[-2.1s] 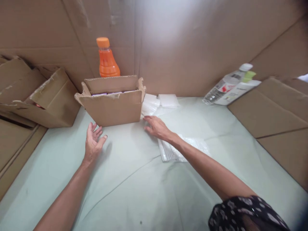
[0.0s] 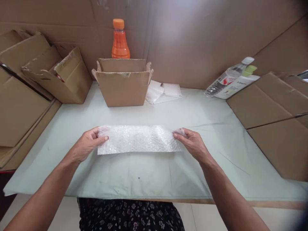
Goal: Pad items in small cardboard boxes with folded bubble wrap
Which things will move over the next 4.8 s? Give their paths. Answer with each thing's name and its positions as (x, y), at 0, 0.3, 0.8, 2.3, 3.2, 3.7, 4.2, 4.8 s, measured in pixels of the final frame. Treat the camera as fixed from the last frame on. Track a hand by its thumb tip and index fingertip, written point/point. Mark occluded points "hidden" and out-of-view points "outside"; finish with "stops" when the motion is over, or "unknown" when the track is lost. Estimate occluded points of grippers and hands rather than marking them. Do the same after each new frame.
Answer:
bubble wrap sheet: (141, 139) (138, 138) (133, 138) (131, 150) (129, 149) (130, 149) (121, 58) (124, 73)
left hand: (111, 136)/(110, 132) (104, 134)/(102, 124) (126, 134)/(128, 128) (109, 96)/(102, 84) (116, 153)/(121, 152) (111, 149)/(111, 149) (90, 62)/(88, 60) (113, 71)/(110, 67)
right hand: (172, 134)/(176, 138) (165, 132)/(168, 126) (146, 131)/(150, 116) (144, 98)/(145, 90) (141, 152)/(136, 147) (143, 143)/(146, 145) (141, 59)/(143, 43) (136, 77)/(139, 69)

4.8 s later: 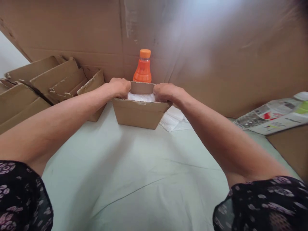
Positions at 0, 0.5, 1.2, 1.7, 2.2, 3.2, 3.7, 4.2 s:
small cardboard box with purple-edged item: (141, 107) (141, 107) (161, 150) (161, 167) (241, 193) outside stops
bubble wrap sheet: (141, 98) (142, 96) (158, 146) (151, 152) (191, 165) hidden hidden hidden
left hand: (130, 94)/(128, 90) (127, 86)/(125, 85) (121, 161)/(120, 147) (125, 171)/(118, 160) (166, 174)/(154, 160) (201, 205)/(211, 204) (200, 204)/(205, 197) (85, 97)/(75, 76)

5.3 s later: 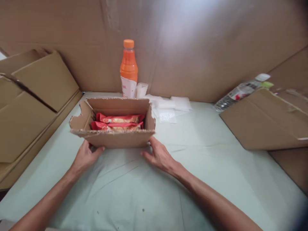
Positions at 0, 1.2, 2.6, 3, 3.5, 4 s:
small cardboard box with red snack packs: (116, 125) (123, 104) (123, 98) stops
bubble wrap sheet: (153, 100) (153, 100) (156, 165) (154, 163) (150, 169) (151, 167)
left hand: (104, 145)/(97, 138) (110, 122)/(102, 113) (150, 193)/(159, 181) (147, 178)/(148, 158) (143, 184)/(150, 171) (138, 183)/(134, 163)
right hand: (142, 151)/(141, 134) (161, 145)/(159, 137) (169, 188)/(160, 182) (167, 185)/(162, 177) (162, 181)/(155, 176) (159, 179)/(153, 174)

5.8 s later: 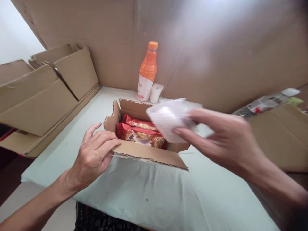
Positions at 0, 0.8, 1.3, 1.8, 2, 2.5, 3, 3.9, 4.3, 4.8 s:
small cardboard box with red snack packs: (144, 135) (145, 130) (185, 158) (222, 170) outside (298, 199) stops
small cardboard box with maroon and yellow snack bags: (34, 103) (34, 103) (34, 103) (34, 103) (34, 103) (34, 103) (34, 103) (34, 103) (120, 129) (149, 101)
bubble wrap sheet: hidden (142, 135) (175, 165) (215, 162) hidden hidden hidden hidden hidden hidden
left hand: (110, 144)/(120, 143) (112, 148)/(109, 132) (140, 164)/(141, 153) (160, 170)/(158, 156) (157, 171)/(157, 163) (154, 177)/(159, 174) (95, 132)/(95, 121) unknown

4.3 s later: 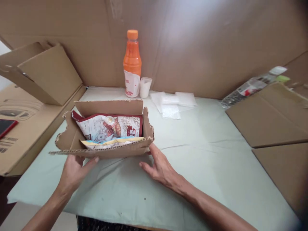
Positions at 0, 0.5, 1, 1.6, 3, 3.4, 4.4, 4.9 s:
small cardboard box with maroon and yellow snack bags: (107, 133) (135, 98) (134, 97) (137, 97) (128, 93) stops
bubble wrap sheet: (170, 100) (170, 100) (184, 97) (176, 138) (155, 149) (152, 152) (149, 158) (147, 160)
left hand: (99, 153)/(91, 141) (125, 116)/(116, 106) (122, 119)/(114, 108) (119, 116)/(115, 111) (151, 158)/(146, 141) (150, 182)/(150, 172) (147, 153)/(151, 153) (146, 152)/(150, 154)
right hand: (143, 161)/(142, 142) (159, 119)/(157, 108) (184, 99)/(180, 97) (155, 116)/(154, 110) (164, 143)/(160, 135) (154, 138)/(151, 131) (163, 193)/(153, 193) (162, 194)/(158, 200)

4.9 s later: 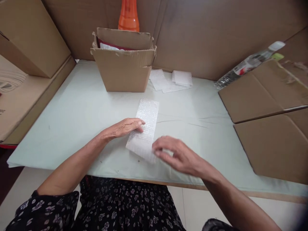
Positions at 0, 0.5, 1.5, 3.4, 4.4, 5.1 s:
small cardboard box with maroon and yellow snack bags: (124, 62) (124, 62) (124, 62) (125, 106) (123, 103) (181, 111)
bubble wrap sheet: (143, 130) (146, 124) (147, 133) (117, 80) (117, 105) (166, 111)
left hand: (143, 122)/(146, 126) (138, 146)/(144, 137) (138, 142)/(144, 136) (94, 125)/(101, 124) (84, 127)/(59, 104) (140, 128)/(137, 116)
right hand: (155, 152)/(152, 157) (153, 130)/(151, 123) (153, 146)/(149, 140) (132, 79)/(138, 83) unknown

